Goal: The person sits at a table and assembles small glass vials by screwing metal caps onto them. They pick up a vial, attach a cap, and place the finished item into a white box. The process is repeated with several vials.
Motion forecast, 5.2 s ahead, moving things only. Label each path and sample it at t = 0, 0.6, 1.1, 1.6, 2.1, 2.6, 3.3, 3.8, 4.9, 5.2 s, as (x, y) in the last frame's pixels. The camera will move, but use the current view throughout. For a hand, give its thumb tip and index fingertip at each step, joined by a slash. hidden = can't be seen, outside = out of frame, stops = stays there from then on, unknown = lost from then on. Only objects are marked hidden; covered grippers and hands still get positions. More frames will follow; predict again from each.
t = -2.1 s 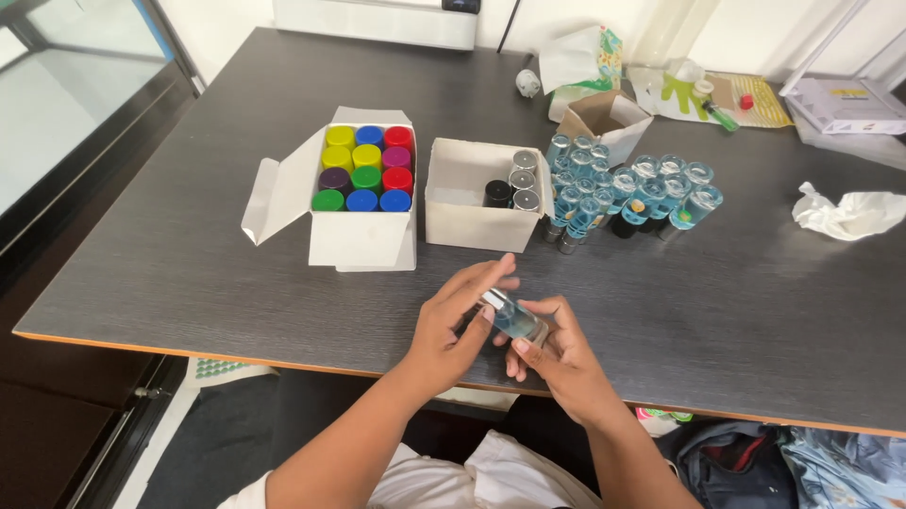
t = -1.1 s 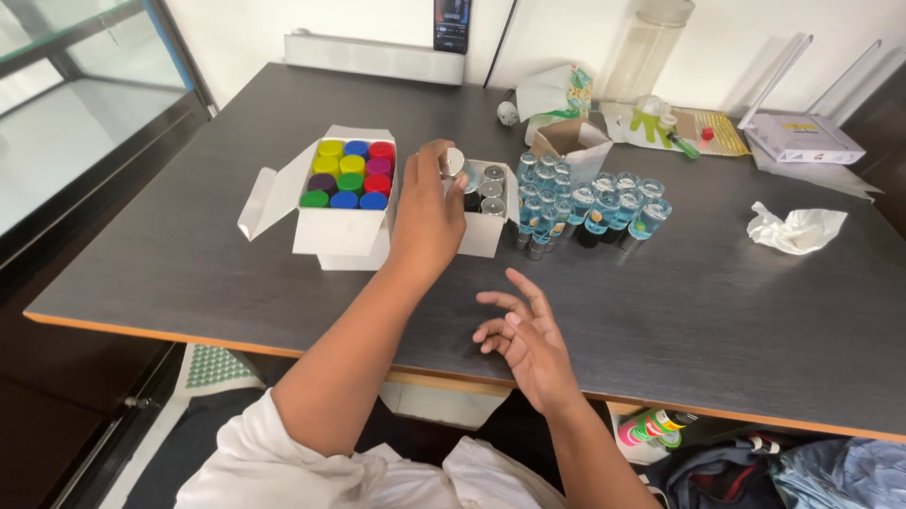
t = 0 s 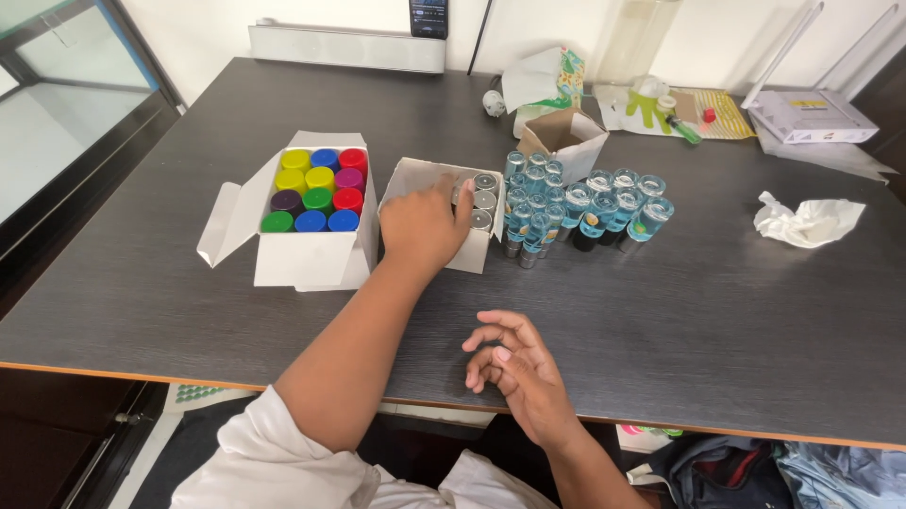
glass vial of blue liquid with green sticker: (648, 219) (648, 219) (648, 219) (648, 219) (658, 220) (703, 222) (516, 232) (473, 216) (483, 255) (487, 253)
silver metal cap: (628, 245) (628, 245) (628, 245) (628, 245) (632, 241) (666, 225) (506, 198) (463, 186) (501, 213) (509, 211)
left hand: (469, 187)/(450, 188) (494, 219)/(467, 173) (479, 207)/(463, 175) (466, 194)/(458, 156) (459, 191)/(474, 180) (446, 190)/(466, 183) (484, 204)/(463, 163) (445, 173)/(421, 135) (491, 203)/(473, 190) (496, 202)/(484, 198)
right hand: (497, 348)/(480, 320) (456, 369)/(439, 356) (575, 313)/(560, 307) (622, 232)/(644, 186) (640, 218)/(665, 202) (708, 204)/(730, 190) (513, 239)/(525, 205) (459, 230)/(470, 194) (483, 256)/(448, 259) (485, 253)/(450, 257)

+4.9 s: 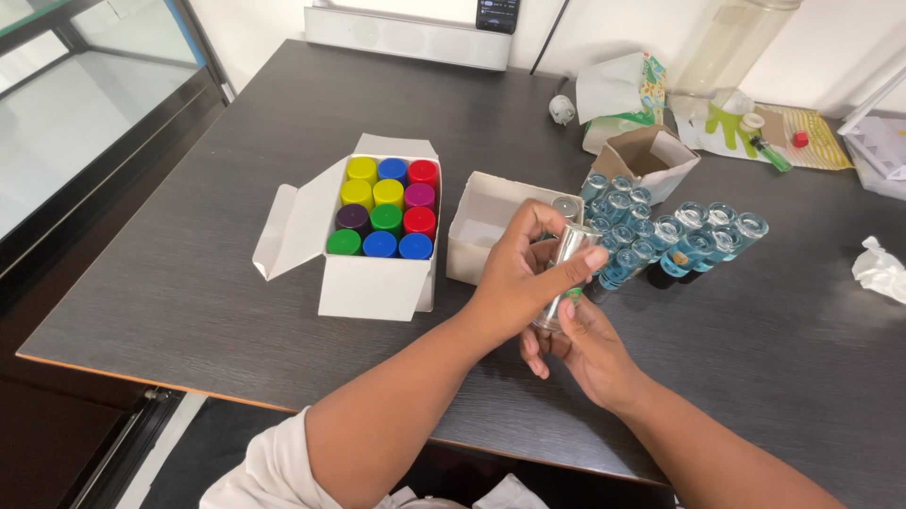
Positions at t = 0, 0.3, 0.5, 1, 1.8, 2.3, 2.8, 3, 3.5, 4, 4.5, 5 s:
glass vial of blue liquid with green sticker: (559, 297) (566, 296) (568, 297) (568, 301) (570, 305) (568, 303) (568, 301) (567, 300) (568, 300) (576, 301) (577, 299) (581, 306)
silver metal cap: (576, 246) (587, 245) (594, 247) (589, 247) (594, 252) (591, 249) (595, 248) (594, 247) (592, 246) (590, 244) (582, 241) (510, 219)
left hand: (596, 256)/(568, 232) (605, 258)/(584, 245) (600, 261)/(588, 246) (594, 252)/(602, 229) (606, 267)/(602, 222) (604, 270)/(591, 209) (584, 249)/(591, 209) (586, 245)/(598, 206) (571, 240)/(604, 211) (564, 234)/(595, 199) (552, 227)/(586, 197) (493, 197)/(530, 194)
right hand: (565, 303)/(519, 297) (569, 301)/(523, 297) (569, 299)/(522, 298) (572, 307)/(524, 317) (571, 313)/(521, 313) (572, 308)/(526, 309) (576, 307)/(524, 318) (578, 306)/(526, 320) (583, 304)/(526, 304) (597, 301)/(536, 312) (601, 293)/(540, 317) (611, 302)/(554, 335)

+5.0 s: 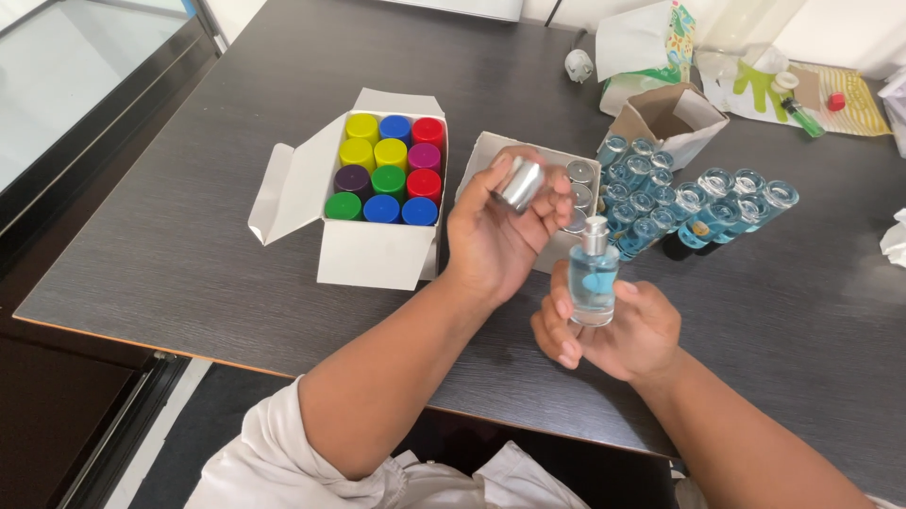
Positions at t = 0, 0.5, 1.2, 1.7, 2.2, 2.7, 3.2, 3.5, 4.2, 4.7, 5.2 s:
glass vial of blue liquid with green sticker: (593, 280) (614, 255) (601, 263) (595, 268) (590, 266) (588, 253) (576, 233) (590, 243) (598, 265) (584, 247) (607, 271)
silver metal cap: (518, 184) (547, 225) (561, 242) (558, 244) (544, 242) (545, 236) (530, 218) (536, 230) (541, 224) (534, 238) (556, 261)
left hand: (500, 160)/(541, 156) (591, 203)/(603, 207) (614, 231)/(604, 225) (602, 227)/(598, 226) (606, 216)/(606, 226) (607, 215)/(605, 211) (583, 188)/(583, 177) (604, 210)/(594, 188) (622, 256)/(616, 221) (604, 229)/(602, 183) (629, 266)/(637, 219)
right hand: (626, 276)/(563, 310) (645, 261)/(581, 277) (625, 273)/(563, 272) (614, 277)/(564, 284) (619, 256)/(548, 280) (614, 234)/(551, 268) (611, 235)/(573, 296) (630, 227)/(575, 294) (639, 244)/(588, 295) (618, 256)/(584, 297) (630, 233)/(601, 302)

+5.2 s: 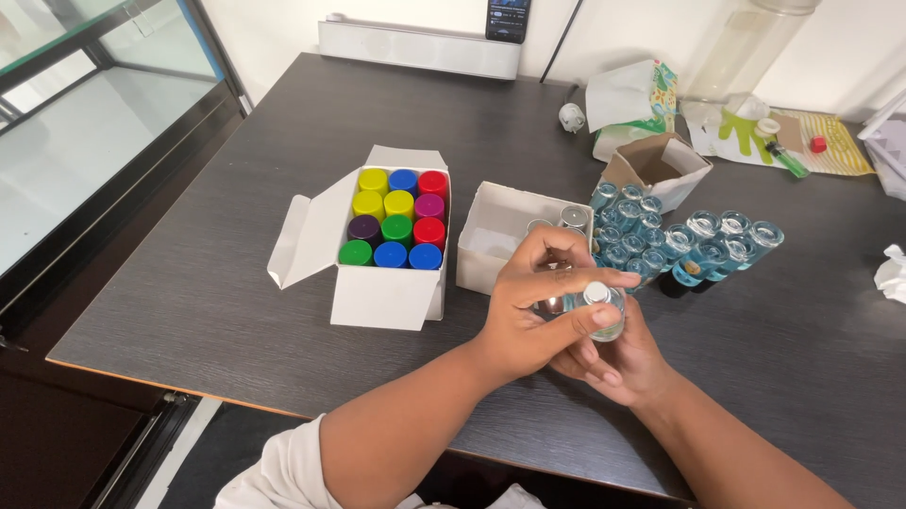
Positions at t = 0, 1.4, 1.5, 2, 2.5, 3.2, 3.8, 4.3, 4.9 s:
glass vial of blue liquid with green sticker: (602, 311) (586, 289) (590, 291) (588, 296) (570, 284) (580, 286) (606, 300) (587, 287) (597, 294)
silver metal cap: (552, 303) (537, 281) (536, 280) (534, 283) (520, 275) (524, 269) (548, 284) (531, 277) (532, 278)
left hand: (618, 307)/(623, 265) (593, 269)/(596, 237) (588, 266)/(595, 240) (582, 267)/(593, 253) (578, 268)/(566, 246) (580, 256)/(577, 236) (607, 289)/(604, 252) (592, 279)/(570, 254) (591, 276)/(578, 251)
right hand: (623, 275)/(599, 340) (624, 279)/(592, 346) (627, 277)/(570, 330) (620, 272)/(575, 341) (593, 302)/(560, 292) (622, 277)/(559, 315) (628, 281)/(608, 340) (597, 327)/(608, 290) (648, 302)/(578, 277)

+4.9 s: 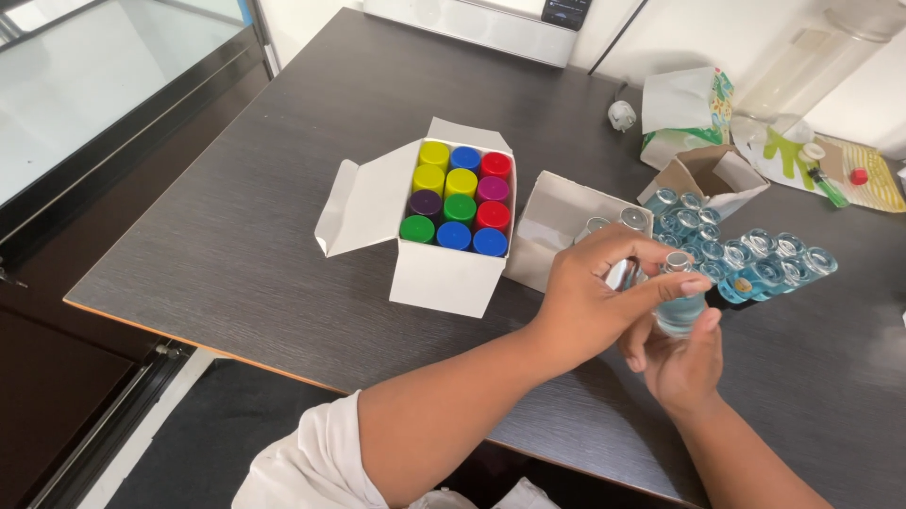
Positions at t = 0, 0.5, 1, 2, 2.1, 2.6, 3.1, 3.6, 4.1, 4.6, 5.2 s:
glass vial of blue liquid with green sticker: (679, 298) (694, 296) (685, 282) (682, 293) (684, 301) (684, 307) (681, 305) (666, 279) (690, 294) (685, 291) (682, 285)
silver metal cap: (623, 274) (631, 278) (623, 262) (635, 282) (644, 296) (636, 309) (628, 294) (620, 279) (641, 299) (638, 297) (626, 283)
left hand: (697, 280)/(678, 252) (699, 278)/(697, 242) (691, 258)/(679, 236) (703, 289)/(694, 263) (716, 311)/(708, 281) (719, 321)/(691, 290) (712, 318)/(703, 291) (691, 276)/(674, 251) (710, 300)/(698, 276) (709, 292)/(700, 275) (698, 280)/(692, 263)
right hand: (722, 312)/(645, 278) (741, 294)/(645, 305) (662, 299)/(656, 266) (706, 272)/(639, 283) (706, 273)/(645, 290) (711, 316)/(660, 305) (708, 282)/(640, 307) (684, 299)/(650, 293) (722, 271)/(632, 298) (718, 270)/(645, 262) (684, 302)/(657, 265)

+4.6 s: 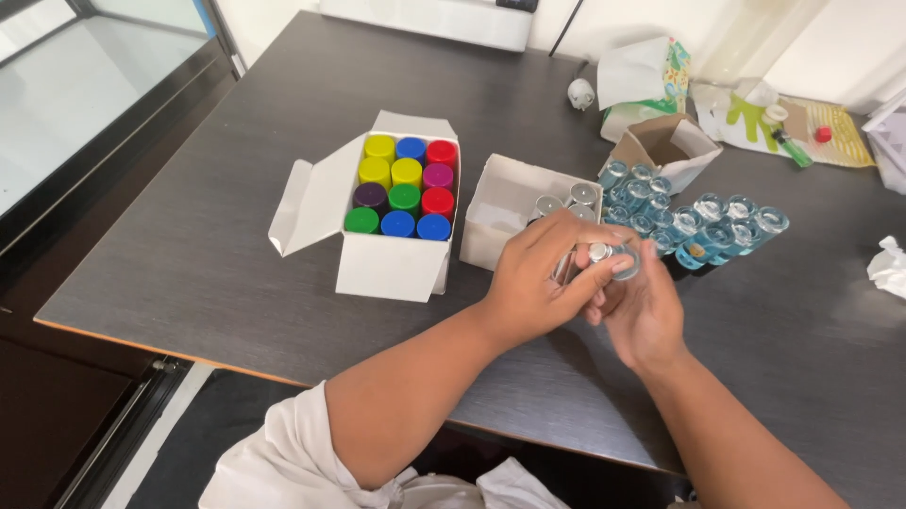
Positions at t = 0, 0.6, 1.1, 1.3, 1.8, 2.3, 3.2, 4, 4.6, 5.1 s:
silver metal cap: (563, 269) (551, 257) (560, 259) (561, 257) (550, 251) (553, 254) (544, 242) (555, 256) (541, 238) (551, 246)
left hand: (629, 258)/(619, 242) (618, 247)/(610, 231) (615, 242)/(614, 237) (614, 242)/(614, 235) (609, 235)/(596, 228) (602, 229)/(602, 230) (594, 213)/(590, 220) (619, 241)/(618, 230) (597, 211)/(602, 218) (605, 228)/(602, 222)
right hand: (652, 237)/(588, 236) (624, 272)/(601, 238) (655, 245)/(592, 289) (652, 246)/(583, 272) (615, 280)/(589, 235) (626, 275)/(579, 279) (608, 285)/(594, 227) (665, 251)/(582, 289) (631, 276)/(560, 279) (675, 253)/(584, 310)

